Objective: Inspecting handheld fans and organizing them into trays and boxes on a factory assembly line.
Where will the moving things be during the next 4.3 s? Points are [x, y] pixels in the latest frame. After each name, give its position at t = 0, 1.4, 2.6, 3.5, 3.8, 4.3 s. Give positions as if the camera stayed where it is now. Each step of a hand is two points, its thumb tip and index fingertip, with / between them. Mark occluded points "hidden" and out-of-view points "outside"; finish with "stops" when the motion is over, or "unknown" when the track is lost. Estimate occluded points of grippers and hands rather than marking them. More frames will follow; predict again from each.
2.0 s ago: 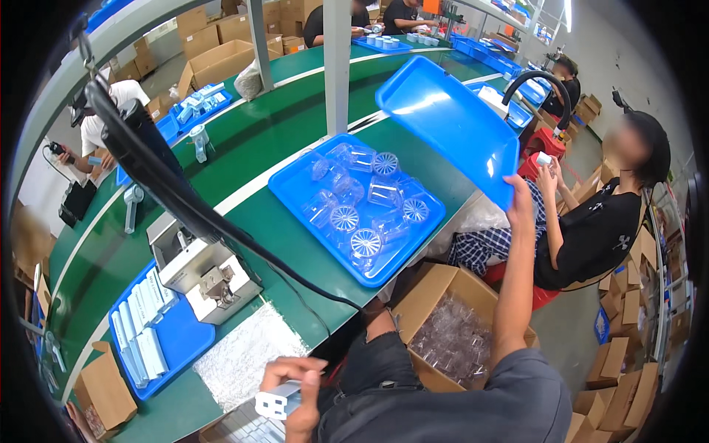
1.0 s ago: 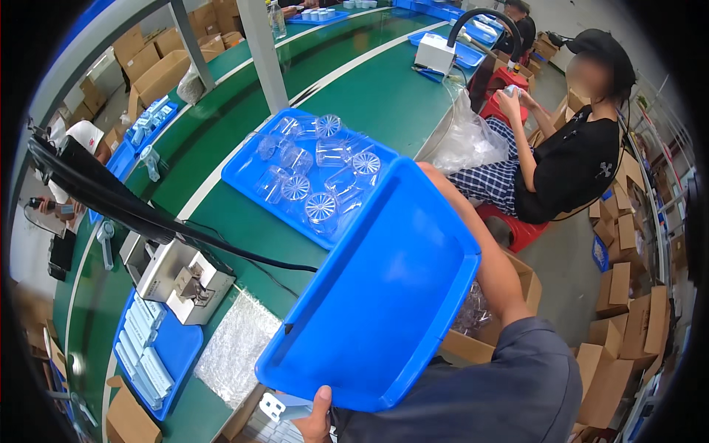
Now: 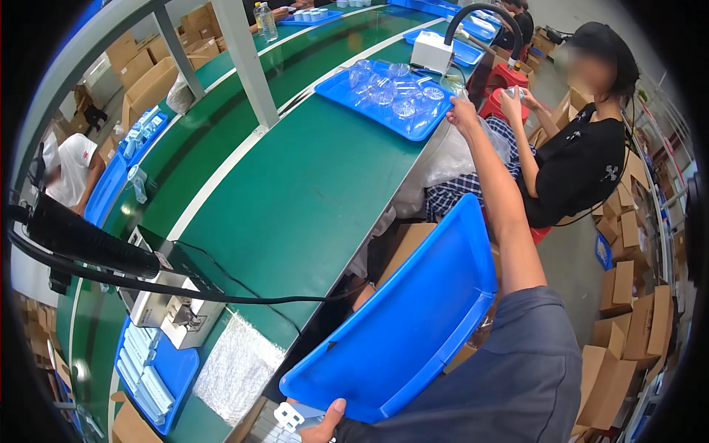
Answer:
blue plastic tray: [397, 327] [314, 174] [305, 197] [349, 158] stops
blue tray of clear fan covers: [385, 97] [380, 84] stops
light blue fan handle: [299, 416] [237, 404] [229, 394] stops
left hand: [341, 400]/[309, 377] [249, 393]/[231, 392] [237, 384]/[219, 382] [239, 385]/[217, 382] [241, 385]/[222, 383] [240, 385]/[229, 387]
right hand: [451, 96]/[450, 102] [393, 152]/[383, 156] [371, 159]/[377, 146] [411, 185]/[410, 192] [404, 194]/[406, 196] [344, 429]/[238, 381]

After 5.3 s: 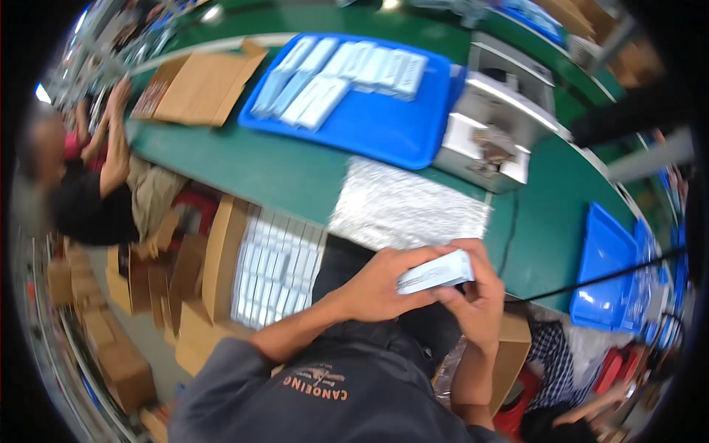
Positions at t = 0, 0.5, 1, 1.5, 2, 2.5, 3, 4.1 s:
light blue fan handle: [434, 272] [505, 248] [411, 280] [303, 260] [305, 276] [256, 264] [408, 109] hidden
bunch of light blue fan handles: hidden hidden hidden [283, 267] [283, 270] [230, 266] [359, 99] hidden
left hand: [442, 297]/[448, 266] [300, 266]/[296, 265] [289, 268]/[259, 255] [282, 258]/[258, 257] [287, 270]/[272, 264] [230, 277]/[225, 249] [370, 96]/[355, 91] [258, 266]/[244, 258]
right hand: [436, 293]/[448, 250] [536, 231]/[497, 217] [410, 280]/[403, 257] [289, 259]/[296, 262] [291, 267]/[295, 269] [241, 274]/[253, 260] [372, 90]/[388, 93] [281, 232]/[280, 211]

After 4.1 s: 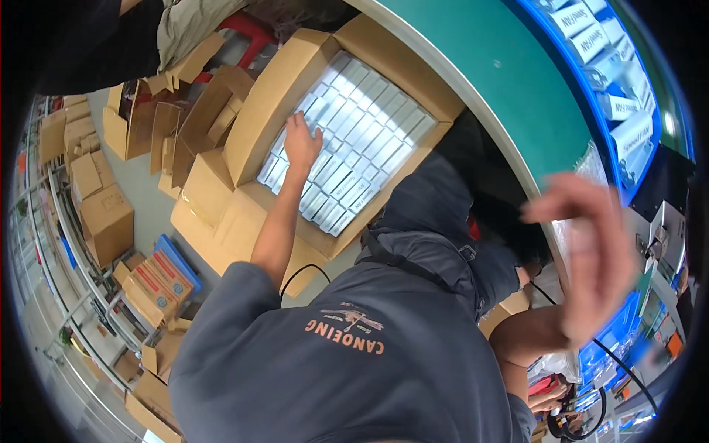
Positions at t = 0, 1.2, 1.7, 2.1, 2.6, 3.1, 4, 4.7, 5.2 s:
bunch of light blue fan handles: [314, 120] [510, 143] hidden hidden hidden hidden hidden hidden hidden
bunch of light blue fan handles: hidden hidden hidden hidden [357, 185] [357, 185] [361, 174] [364, 149] [367, 147]
left hand: [317, 129]/[303, 114] [423, 188]/[427, 121] [359, 159]/[349, 150] [361, 208]/[339, 195] [358, 196]/[353, 201] [356, 191]/[357, 194] [362, 178]/[364, 180] [354, 175]/[330, 158] [350, 164]/[334, 158]
right hand: [561, 222]/[559, 180] [527, 151]/[551, 87] unknown

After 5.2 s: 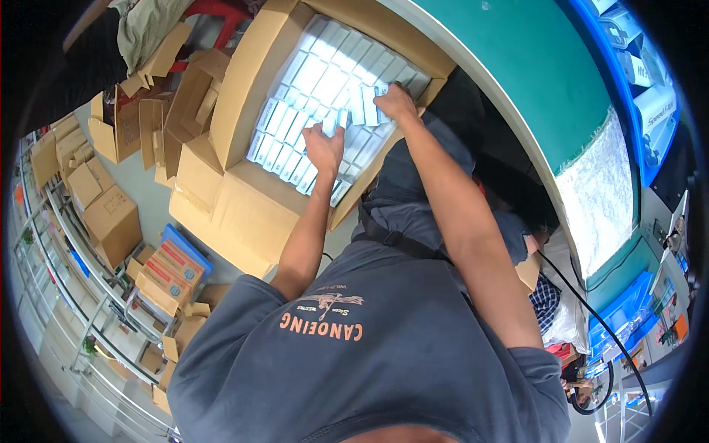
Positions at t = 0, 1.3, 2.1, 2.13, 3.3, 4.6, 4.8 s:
bunch of light blue fan handles: hidden hidden hidden hidden [321, 135] [364, 102] hidden

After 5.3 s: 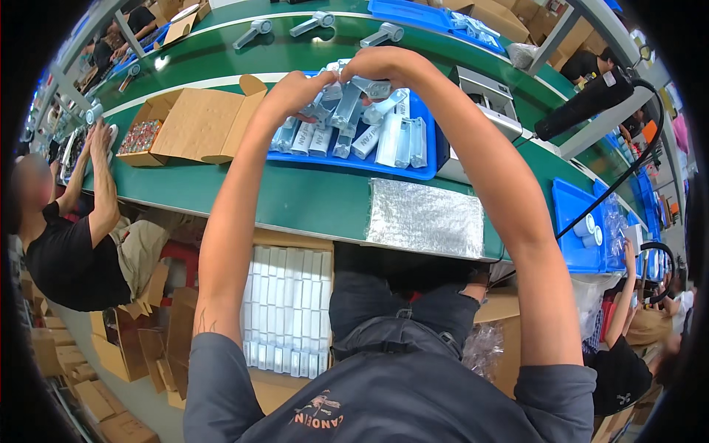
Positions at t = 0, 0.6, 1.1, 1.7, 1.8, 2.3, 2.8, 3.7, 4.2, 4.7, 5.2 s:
bunch of light blue fan handles: [341, 94] [363, 100] hidden hidden hidden hidden hidden hidden hidden hidden hidden
light blue fan handle: hidden [449, 115] [564, 270] [556, 203] [572, 192] [589, 184] [598, 189] [610, 240] [614, 246] [610, 247] [608, 248]
round light blue fan head: [584, 226] [584, 226] [584, 226] [581, 222] [576, 224] [568, 228] [571, 231] [575, 252] [581, 250] [584, 246] [587, 246]
left hand: [336, 73]/[324, 91] [314, 69]/[293, 74] [500, 303]/[495, 256] [537, 212]/[526, 205] [557, 196]/[547, 192] [580, 181]/[574, 184] [590, 193]/[581, 188] [569, 264]/[575, 233] [570, 264]/[580, 241] stops
right hand: [340, 80]/[348, 84] [448, 84]/[422, 106] [553, 284]/[556, 240] [574, 220]/[585, 219] [573, 218]/[581, 218] [575, 213]/[571, 211] [579, 212]/[576, 211] [586, 242]/[591, 234] [586, 255]/[594, 240] stops

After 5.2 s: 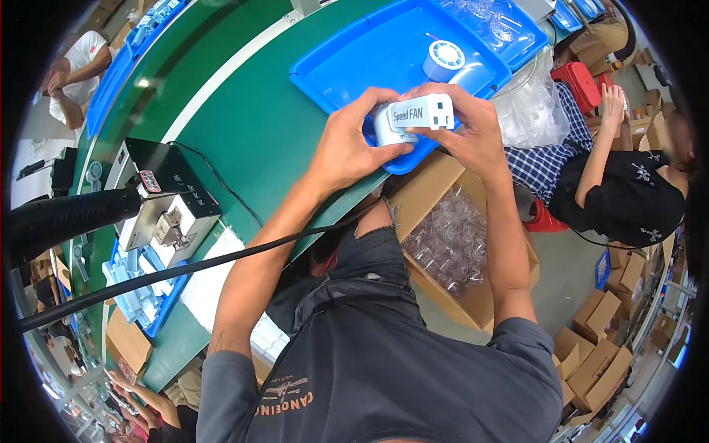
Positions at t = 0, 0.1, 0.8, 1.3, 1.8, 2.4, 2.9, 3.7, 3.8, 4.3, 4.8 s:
light blue fan handle: [420, 113] [418, 110] [420, 104] [418, 111] [402, 94] [377, 115] [262, 51] [136, 59] [123, 63] hidden hidden
round light blue fan head: [391, 126] [391, 128] [388, 132] [383, 142] [367, 130] [325, 162] [259, 101] [124, 61] [110, 59] hidden hidden
light blue fan handle: hidden hidden hidden hidden hidden hidden hidden [146, 334] [211, 372] [339, 298] [336, 45]
round light blue fan head: [443, 60] [443, 60] [443, 60] [443, 60] [443, 60] [443, 60] [443, 60] [443, 60] [443, 60] [432, 60] [407, 92]
left hand: [410, 148]/[399, 100] [413, 149]/[401, 101] [415, 147]/[405, 106] [416, 148]/[409, 102] [409, 134]/[403, 94] [379, 147]/[376, 113] [173, 286]/[187, 283] [147, 342]/[142, 319] [204, 371]/[206, 350] [346, 298]/[362, 279] [356, 39]/[351, 36]
right hand: [417, 124]/[419, 92] [418, 124]/[419, 92] [421, 118]/[426, 88] [425, 117]/[423, 91] [423, 124]/[417, 109] [462, 70]/[419, 81] [270, 7]/[296, 21] [178, 62]/[189, 61] [226, 80]/[236, 77] [422, 54]/[452, 38] [398, 86]/[401, 75]

